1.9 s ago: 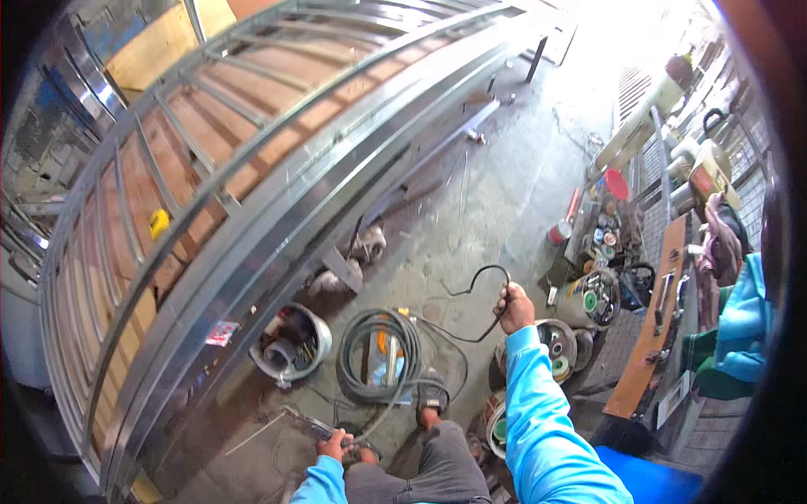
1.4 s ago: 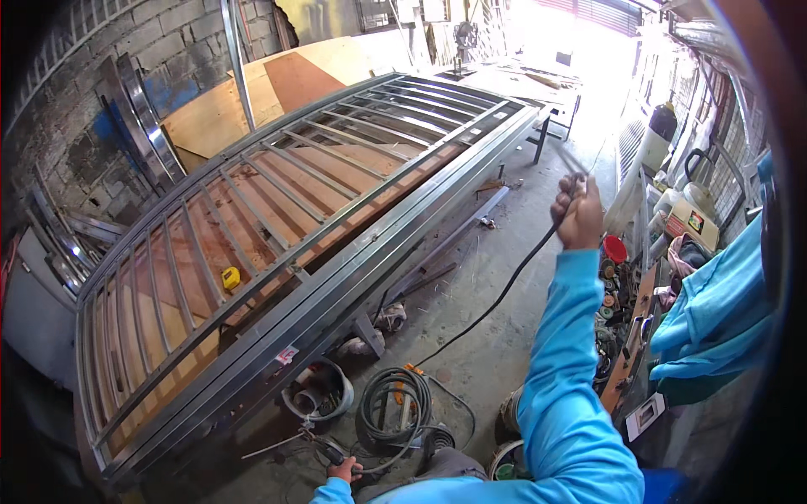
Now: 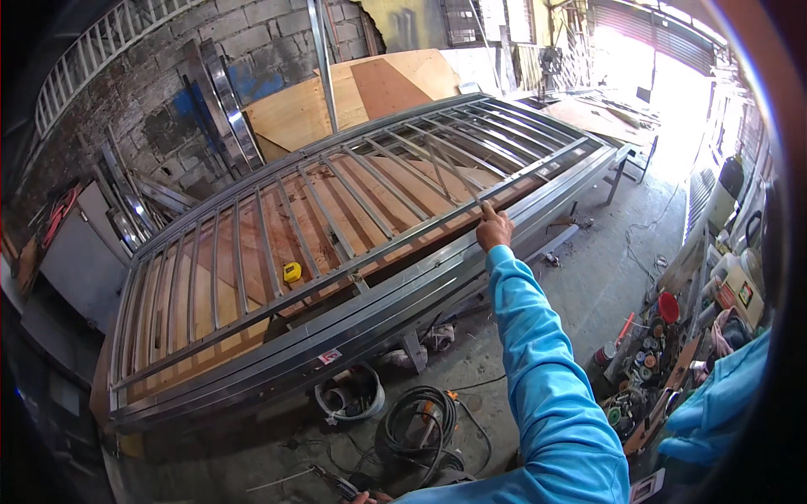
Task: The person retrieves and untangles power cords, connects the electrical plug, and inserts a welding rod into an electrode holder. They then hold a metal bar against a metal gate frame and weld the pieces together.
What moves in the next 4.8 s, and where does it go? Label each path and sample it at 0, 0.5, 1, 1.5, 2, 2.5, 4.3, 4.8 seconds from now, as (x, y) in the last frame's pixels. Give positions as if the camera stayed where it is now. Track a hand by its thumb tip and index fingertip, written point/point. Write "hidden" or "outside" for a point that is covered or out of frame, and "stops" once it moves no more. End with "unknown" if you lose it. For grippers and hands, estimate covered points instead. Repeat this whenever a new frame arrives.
metal grounding hook with black cable: (472, 190) (468, 219) (495, 252) stops
black electrode holder with welding rod: (343, 486) (358, 490) (379, 464) (478, 469) outside (448, 498) (458, 438) (403, 374)
coiled grey welding cable: (419, 425) (419, 425) (419, 425) (419, 425) (431, 430) (423, 422) hidden (523, 380)
left hand: (367, 489)/(374, 500) (382, 496)/outside (392, 474)/(393, 480) (420, 487)/(421, 487) (410, 449)/(411, 455) (404, 442)/(400, 445) unknown
right hand: (488, 219)/(485, 203) (498, 239)/(494, 233) (481, 395)/(488, 386) (467, 479)/(467, 483) outside outside (446, 470)/(472, 434) (431, 388)/(432, 364)

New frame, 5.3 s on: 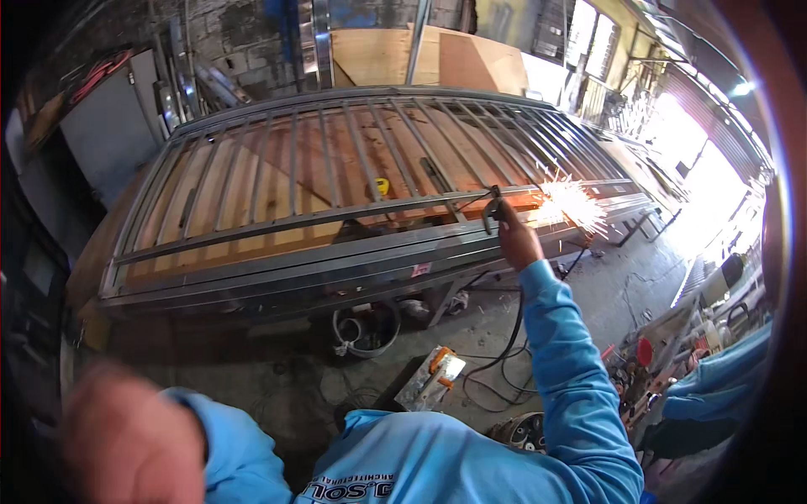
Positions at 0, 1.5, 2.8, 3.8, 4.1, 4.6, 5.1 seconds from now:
black electrode holder with welding rod: (497, 212) (529, 248) (555, 284) (523, 212) (527, 218) (534, 222) (535, 220)
right hand: (509, 226)/(510, 201) (527, 260)/(539, 239) (529, 293)/(573, 283) (503, 221)/(535, 218) (507, 223)/(542, 222) (516, 224)/(553, 227) (514, 225)/(553, 226)

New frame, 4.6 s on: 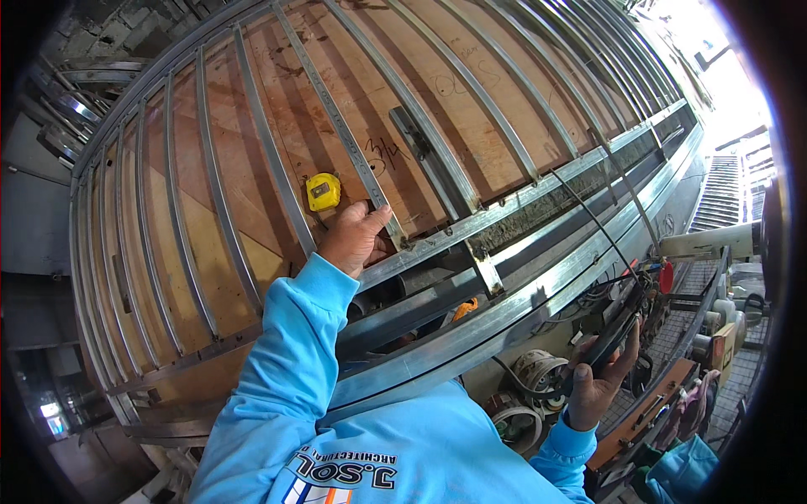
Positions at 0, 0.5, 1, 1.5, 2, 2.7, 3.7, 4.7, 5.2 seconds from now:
black electrode holder with welding rod: (614, 328) (616, 333) (619, 348) (580, 380) (561, 381) (548, 384) (509, 378) (504, 370) (522, 367)
right hand: (586, 367)/(637, 321) (582, 377)/(637, 326) (581, 394)/(639, 339) (534, 442)/(606, 371) (510, 433)/(580, 376) (510, 427)/(577, 376) (473, 458)/(535, 380) (472, 450)/(531, 368) (475, 453)/(544, 371)

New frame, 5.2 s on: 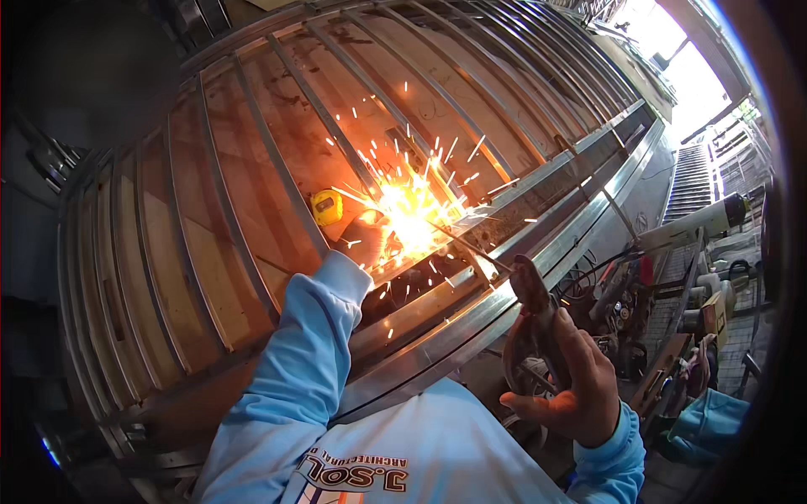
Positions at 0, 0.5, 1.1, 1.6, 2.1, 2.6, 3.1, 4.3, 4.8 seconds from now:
black electrode holder with welding rod: (537, 315) (527, 319) (523, 320) (532, 310) (531, 317) (526, 316) hidden (608, 301) (646, 267)
left hand: (394, 214)/(403, 215) (393, 213)/(399, 216) (404, 229)/(403, 226) (394, 212)/(400, 221) (396, 211)/(399, 215) (396, 212)/(400, 216) (392, 219)/(396, 219) (391, 187)/(389, 200) (370, 166)/(354, 174)
right hand: (511, 411)/(557, 312) (510, 409)/(550, 312) (511, 407)/(548, 308) (512, 399)/(555, 308) (511, 407)/(553, 311) (508, 407)/(548, 309) (511, 399)/(542, 299) (567, 371)/(618, 294) (609, 303)/(648, 252)

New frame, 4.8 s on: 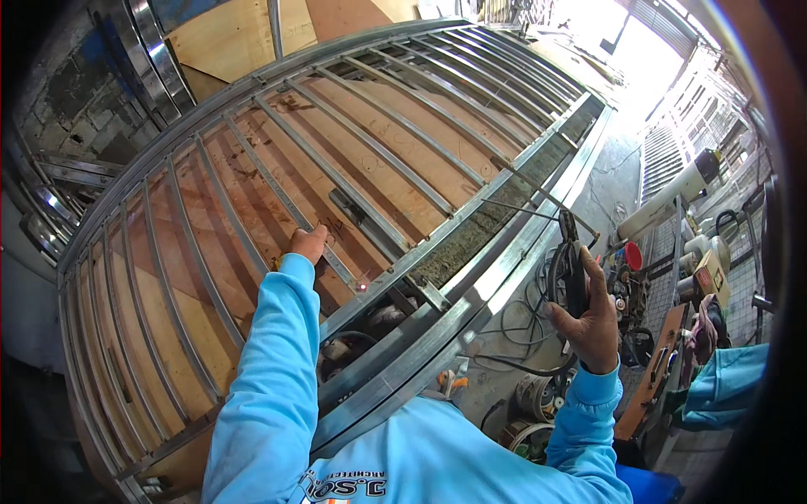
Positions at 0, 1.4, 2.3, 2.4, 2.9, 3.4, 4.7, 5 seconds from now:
black electrode holder with welding rod: (570, 265) (501, 199) (499, 205) (500, 204) (506, 212) (504, 235) stops
left hand: (324, 227)/(314, 236) (292, 442)/(279, 433) (293, 442)/(281, 434) (293, 441)/(281, 433) (297, 441)/(286, 436) (322, 490)/(308, 481) (348, 491)/(347, 493) (352, 493)/(346, 493)
right hand: (549, 307)/(585, 248) (507, 215)/(514, 204) (504, 226)/(517, 208) (507, 227)/(519, 209) (524, 236)/(545, 216) (399, 424)/(393, 404) (510, 457)/(504, 449) (489, 456)/(496, 451)

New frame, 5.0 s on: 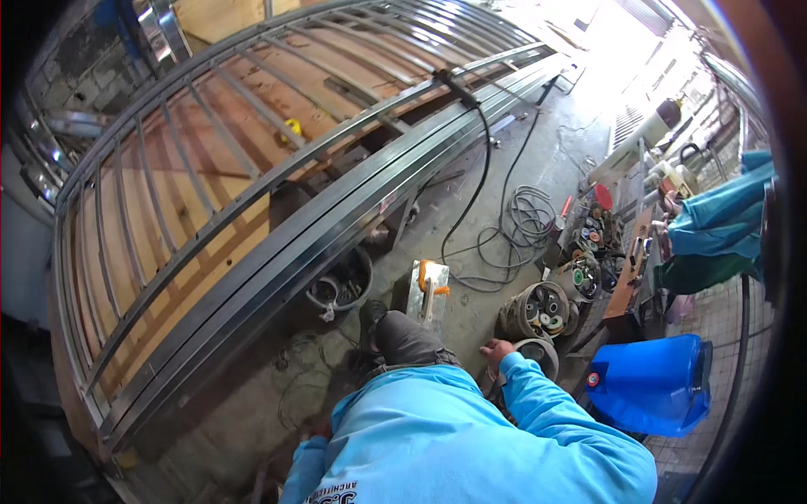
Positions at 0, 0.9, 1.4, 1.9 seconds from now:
left hand: (340, 418)/(333, 421) (325, 409)/(319, 408) (340, 418)/(336, 424) (409, 425)/(414, 431)
right hand: (481, 351)/(487, 350) (469, 353)/(471, 350) (445, 294)/(448, 297) (439, 270)/(439, 265)

